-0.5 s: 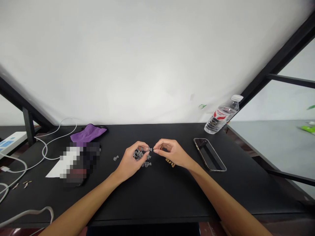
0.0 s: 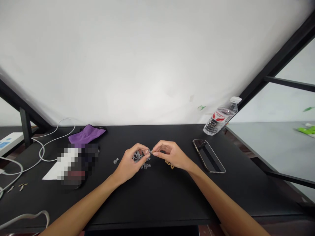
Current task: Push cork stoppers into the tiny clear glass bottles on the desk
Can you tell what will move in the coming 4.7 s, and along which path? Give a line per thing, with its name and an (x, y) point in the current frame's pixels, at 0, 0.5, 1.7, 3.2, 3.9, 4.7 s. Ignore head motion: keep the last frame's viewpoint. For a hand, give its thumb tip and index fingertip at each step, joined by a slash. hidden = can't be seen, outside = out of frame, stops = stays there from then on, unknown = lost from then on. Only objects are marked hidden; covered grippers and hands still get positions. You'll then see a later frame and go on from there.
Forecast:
left hand: (149, 154)/(148, 152) (149, 156)/(149, 154) (149, 156)/(148, 156) (148, 156)/(147, 156) (146, 153)/(146, 146) (150, 161)/(153, 151)

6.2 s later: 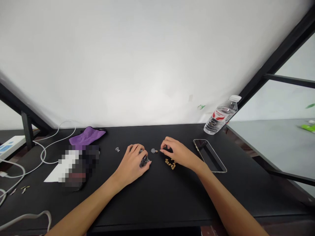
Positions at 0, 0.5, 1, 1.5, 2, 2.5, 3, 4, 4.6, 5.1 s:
tiny clear glass bottle: hidden hidden hidden hidden hidden hidden hidden hidden (144, 159) (120, 167)
left hand: (149, 160)/(148, 157) (151, 162)/(155, 154) (149, 157)/(149, 153) (148, 154)/(145, 152) (148, 155)/(145, 153) (149, 156)/(145, 157) (150, 157)/(147, 153) (146, 164)/(148, 164) (145, 159)/(148, 157) (120, 164)/(125, 158)
right hand: (162, 150)/(163, 151) (167, 159)/(166, 160) (168, 158)/(167, 160) (154, 155)/(153, 155) (151, 155)/(152, 154) (151, 155)/(152, 157) (151, 153)/(151, 154) (158, 155)/(159, 155) (164, 149)/(165, 153) (168, 149)/(170, 153)

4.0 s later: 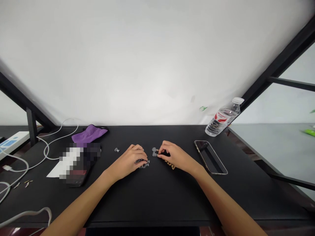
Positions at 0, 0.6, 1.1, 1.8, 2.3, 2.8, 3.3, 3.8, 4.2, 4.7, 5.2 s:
tiny clear glass bottle: (117, 150) (117, 150) (117, 150) (118, 149) (147, 156) (147, 153) (130, 138) (139, 143) (147, 151) (148, 154) (149, 155)
tiny clear glass bottle: hidden (146, 157) (121, 164) (110, 156) stops
small cork stopper: hidden hidden hidden hidden hidden hidden hidden hidden (165, 149) (151, 154) (152, 155)
left hand: (147, 163)/(149, 163) (146, 158)/(149, 156) (121, 162)/(126, 157) (120, 149)/(120, 149) (149, 157)/(150, 156) (148, 154)/(149, 153) (132, 139)/(131, 139) (138, 145)/(139, 143) (146, 153)/(148, 151) (149, 156)/(150, 154) (149, 158)/(150, 156)
right hand: (159, 155)/(160, 155) (165, 149)/(166, 153) (169, 149)/(171, 153) (169, 148)/(170, 152) (173, 154)/(176, 156) (170, 155)/(175, 158) (168, 152)/(172, 155) (170, 156)/(174, 158) (165, 148)/(167, 149) (153, 155)/(154, 154) (153, 155)/(154, 156)

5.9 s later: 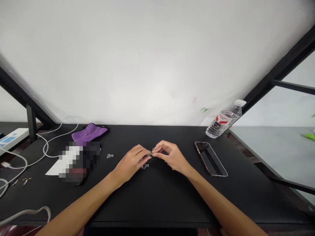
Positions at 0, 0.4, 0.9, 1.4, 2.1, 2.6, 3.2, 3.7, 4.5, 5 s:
tiny clear glass bottle: hidden hidden (147, 160) (146, 151) (147, 151) (148, 153) (149, 155) (149, 154) (158, 164) (156, 161)
small cork stopper: (153, 154) (157, 159) stops
small cork stopper: hidden hidden hidden hidden (163, 150) (153, 154) (152, 154) (153, 154) (161, 163) (160, 162)
left hand: (150, 159)/(154, 154) (148, 172)/(146, 165) (149, 161)/(150, 162) (145, 153)/(150, 151) (147, 154)/(149, 150) (149, 157)/(149, 152) (150, 160)/(147, 160) (151, 159)/(147, 158) (152, 167)/(158, 166) (151, 165)/(154, 165)
right hand: (153, 154)/(155, 152) (157, 158)/(158, 158) (172, 156)/(174, 157) (175, 157)/(176, 159) (165, 151)/(164, 152) (155, 156)/(155, 155) (154, 154)/(153, 154) (153, 154)/(152, 152) (161, 163)/(162, 164) (167, 164)/(170, 163)

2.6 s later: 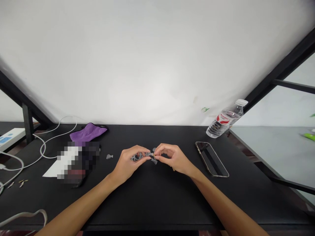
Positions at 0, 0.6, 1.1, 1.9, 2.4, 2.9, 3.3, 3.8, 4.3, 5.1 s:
tiny clear glass bottle: (149, 155) (150, 156) (151, 156) (159, 165) (156, 162) stops
tiny clear glass bottle: hidden hidden hidden hidden (151, 164) (149, 152) (153, 155) (153, 156) (154, 156) (154, 167)
small cork stopper: (154, 155) (153, 155) (153, 155) (162, 164) (161, 162) stops
small cork stopper: hidden hidden hidden hidden hidden (165, 155) (157, 155) (156, 155) (156, 156) (157, 167)
left hand: (150, 157)/(150, 153) (151, 160)/(148, 161) (152, 159)/(148, 159) (153, 168)/(158, 167) (151, 166)/(155, 166) (148, 155)/(150, 153) (152, 158)/(152, 155) (152, 159)/(151, 157) (151, 160)/(151, 161) (154, 170)/(156, 170)
right hand: (155, 157)/(155, 156) (155, 155)/(154, 155) (154, 155)/(153, 153) (162, 163)/(162, 165) (167, 165)/(171, 163) (167, 158)/(165, 158) (159, 156)/(157, 154) (157, 155)/(156, 154) (156, 156)/(157, 158) (160, 162)/(163, 163)

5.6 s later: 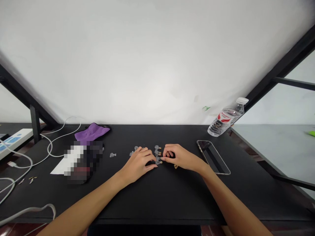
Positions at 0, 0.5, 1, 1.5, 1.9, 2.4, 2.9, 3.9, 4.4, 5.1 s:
tiny clear glass bottle: hidden hidden hidden hidden (144, 152) (148, 151) (150, 153) (153, 154) stops
small cork stopper: hidden hidden hidden hidden hidden hidden (178, 160) (158, 154) stops
left hand: (157, 166)/(156, 163) (146, 161)/(147, 157) (147, 159)/(149, 153) (143, 151)/(147, 150) (144, 153)/(146, 152) (146, 153)/(149, 153) (149, 154)/(151, 154) (152, 156)/(155, 153) (154, 157)/(156, 154) (152, 157)/(153, 157)
right hand: (161, 158)/(166, 160) (161, 160)/(167, 160) (162, 152)/(168, 155) (163, 150)/(168, 154) (174, 147)/(176, 150) (179, 150)/(181, 152) (179, 160)/(179, 159) (159, 156)/(158, 155) (159, 156)/(158, 156) (158, 153)/(156, 155)

